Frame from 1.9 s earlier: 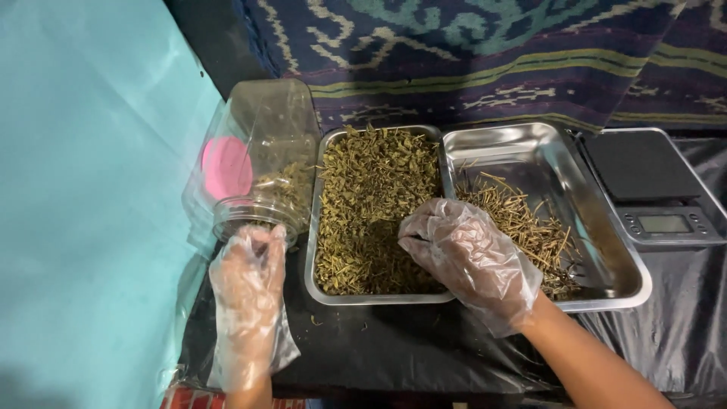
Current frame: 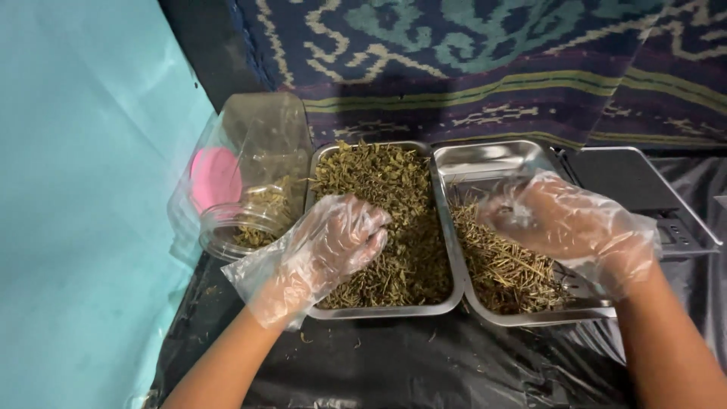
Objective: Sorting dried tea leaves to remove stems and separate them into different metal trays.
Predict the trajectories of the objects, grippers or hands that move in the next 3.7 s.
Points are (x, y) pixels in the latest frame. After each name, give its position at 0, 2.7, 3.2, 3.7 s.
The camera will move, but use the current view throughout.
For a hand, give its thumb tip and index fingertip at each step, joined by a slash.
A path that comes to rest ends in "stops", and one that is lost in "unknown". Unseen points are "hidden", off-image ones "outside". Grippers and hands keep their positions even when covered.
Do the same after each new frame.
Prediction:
left hand: (329, 200)/(351, 201) (377, 226)/(378, 216) (374, 233)/(372, 224) (377, 231)/(376, 231)
right hand: (520, 189)/(486, 189) (545, 176)/(456, 189) (473, 218)/(442, 223) (432, 240)/(423, 232)

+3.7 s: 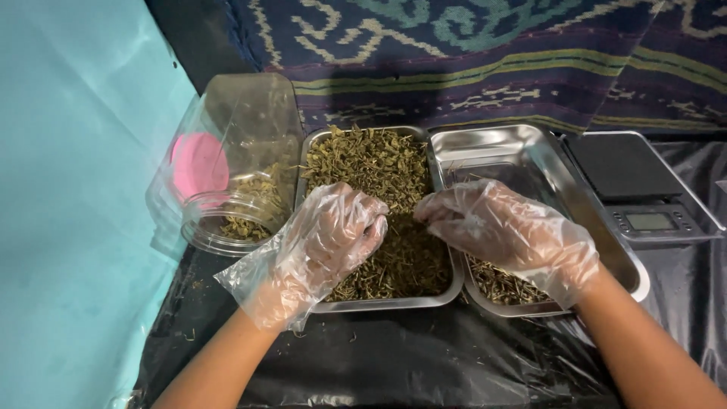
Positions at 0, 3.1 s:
right hand: (429, 228)/(419, 219) (447, 222)/(409, 225)

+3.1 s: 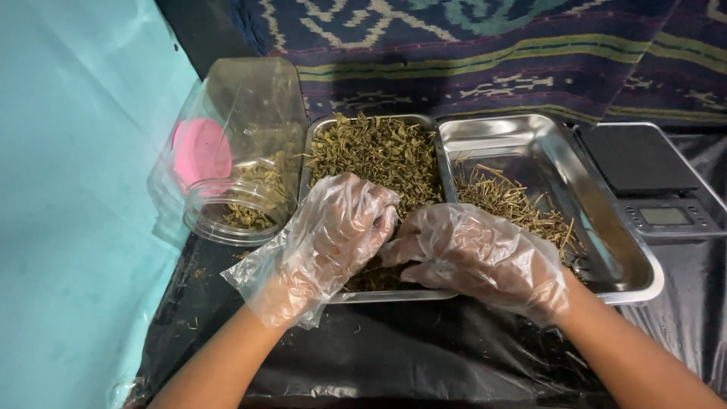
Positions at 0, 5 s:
left hand: (380, 209)/(384, 201) (367, 225)/(371, 210)
right hand: (460, 213)/(421, 216) (425, 205)/(414, 202)

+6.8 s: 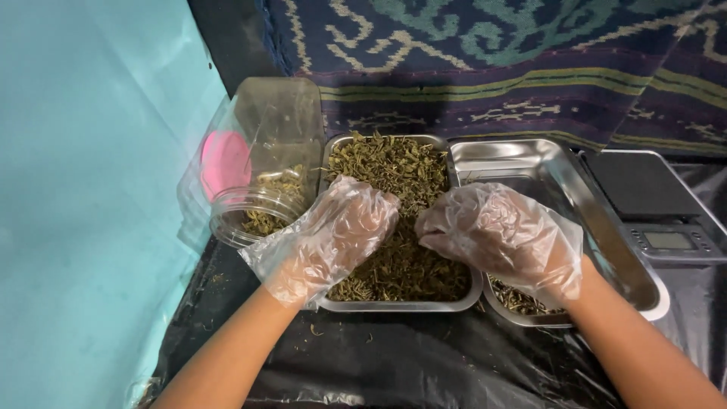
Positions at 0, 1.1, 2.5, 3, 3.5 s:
small bunch of dried tea leaves: hidden hidden (420, 240) (311, 262) (249, 230)
left hand: (359, 208)/(360, 218) (393, 214)/(387, 214) (417, 237)/(424, 225) (345, 239)/(337, 241) (251, 236)/(253, 229)
right hand: (475, 192)/(444, 195) (495, 216)/(436, 237) (441, 239)/(434, 236) (494, 193)/(458, 188) (444, 253)/(434, 235)

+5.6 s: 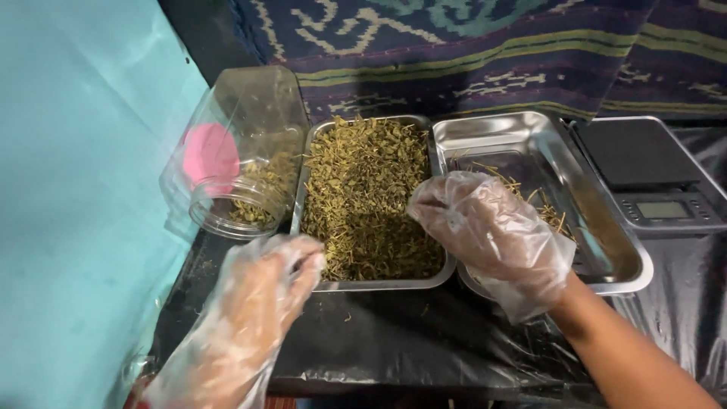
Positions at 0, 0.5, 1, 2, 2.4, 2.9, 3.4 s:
dried tea stem: hidden hidden hidden (377, 161) (381, 169) (413, 193) (469, 195)
left hand: (308, 264)/(322, 251) (383, 202)/(384, 192) (360, 179)/(373, 169) (359, 175)/(364, 169) (366, 181)/(370, 175) (376, 191)/(376, 198) (374, 196)/(375, 201)
right hand: (428, 200)/(412, 206) (417, 213)/(416, 209) (400, 240)/(390, 223) (378, 157)/(390, 156) (395, 163)/(384, 163) (423, 190)/(419, 195) (540, 177)/(475, 191)

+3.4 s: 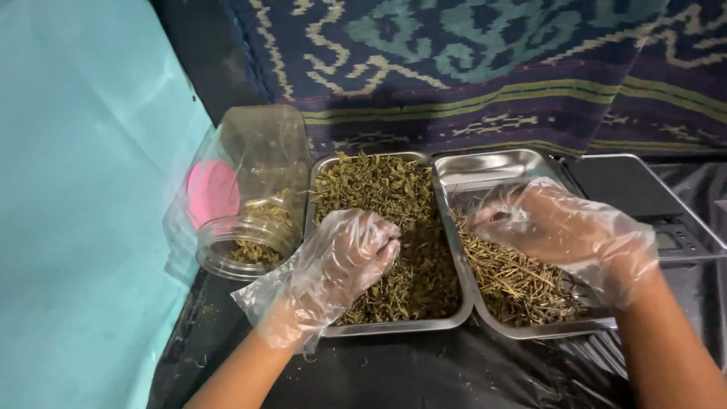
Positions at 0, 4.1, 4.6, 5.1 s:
left hand: (388, 234)/(387, 239) (410, 250)/(401, 225) (385, 231)/(393, 220) (415, 247)/(406, 235)
right hand: (539, 210)/(478, 224) (535, 276)/(430, 220) (491, 227)/(442, 224) (450, 215)/(440, 212)

